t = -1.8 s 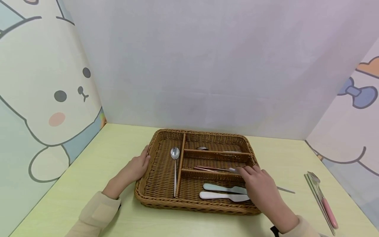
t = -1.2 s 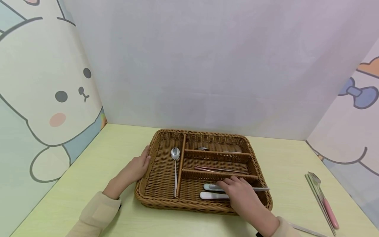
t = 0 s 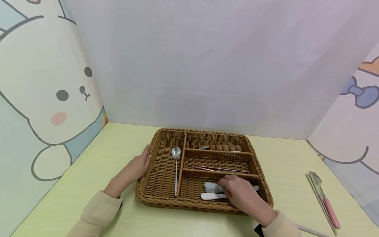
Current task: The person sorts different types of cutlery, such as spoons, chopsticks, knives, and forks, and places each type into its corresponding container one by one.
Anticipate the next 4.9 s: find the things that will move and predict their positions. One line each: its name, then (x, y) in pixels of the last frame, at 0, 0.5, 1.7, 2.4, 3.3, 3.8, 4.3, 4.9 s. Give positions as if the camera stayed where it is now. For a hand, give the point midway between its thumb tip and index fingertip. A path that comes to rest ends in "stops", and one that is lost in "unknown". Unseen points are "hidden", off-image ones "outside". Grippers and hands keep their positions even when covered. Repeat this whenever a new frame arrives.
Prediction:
long silver spoon: (315, 232) (315, 232) (315, 232) (314, 231) (315, 225) (316, 222) (314, 210) (293, 185)
right hand: (222, 191) (229, 192) (281, 199) (308, 227) unknown

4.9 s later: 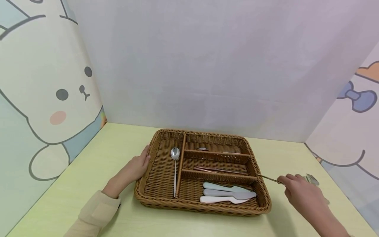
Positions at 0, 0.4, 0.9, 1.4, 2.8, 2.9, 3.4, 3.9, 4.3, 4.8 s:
long silver spoon: (291, 186) (266, 172) (236, 162) (211, 155) (171, 167) (171, 167) (172, 170) (175, 172) stops
right hand: (287, 189) (261, 177) (235, 168) (210, 163) (171, 173) (171, 173) (171, 176) (170, 172) (172, 164) (194, 153)

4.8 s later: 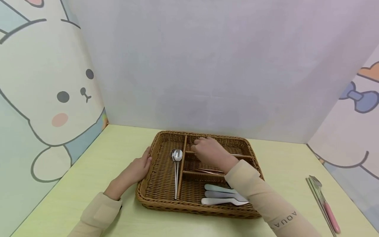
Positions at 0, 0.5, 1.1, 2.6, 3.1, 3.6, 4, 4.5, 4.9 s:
green-tipped metal chopstick: (320, 207) (320, 207) hidden hidden hidden (315, 198) (310, 190) (302, 181) (285, 170)
right hand: (195, 155) (228, 151) (272, 162) unknown

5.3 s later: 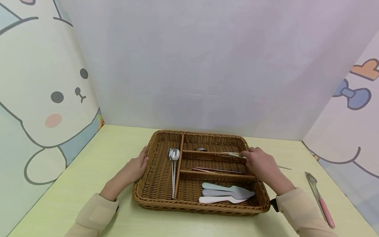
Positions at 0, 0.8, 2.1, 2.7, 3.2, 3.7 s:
green-tipped metal chopstick: (259, 161) (228, 161) (221, 168) stops
right hand: (247, 159) (217, 164) (210, 168) (214, 162) (231, 155) (257, 158)

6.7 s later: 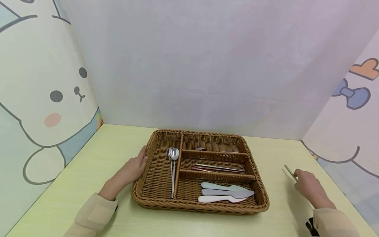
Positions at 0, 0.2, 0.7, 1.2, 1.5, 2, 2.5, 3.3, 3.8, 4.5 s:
green-tipped metal chopstick: (304, 186) (299, 181) (281, 169) (258, 161) (243, 159) (226, 160) (222, 166) stops
right hand: (301, 183) (294, 179) (274, 166) (248, 158) (232, 158) (216, 165) (209, 169) (211, 168) (224, 156) (267, 159)

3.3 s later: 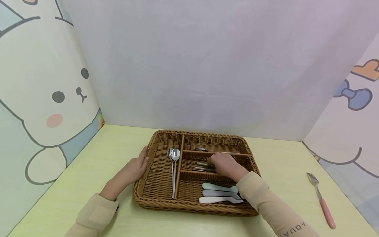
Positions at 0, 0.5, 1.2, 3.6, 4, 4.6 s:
pink-handled fork: (321, 199) (321, 199) (321, 199) hidden hidden (279, 163)
right hand: (212, 168) (225, 157) (268, 160) unknown

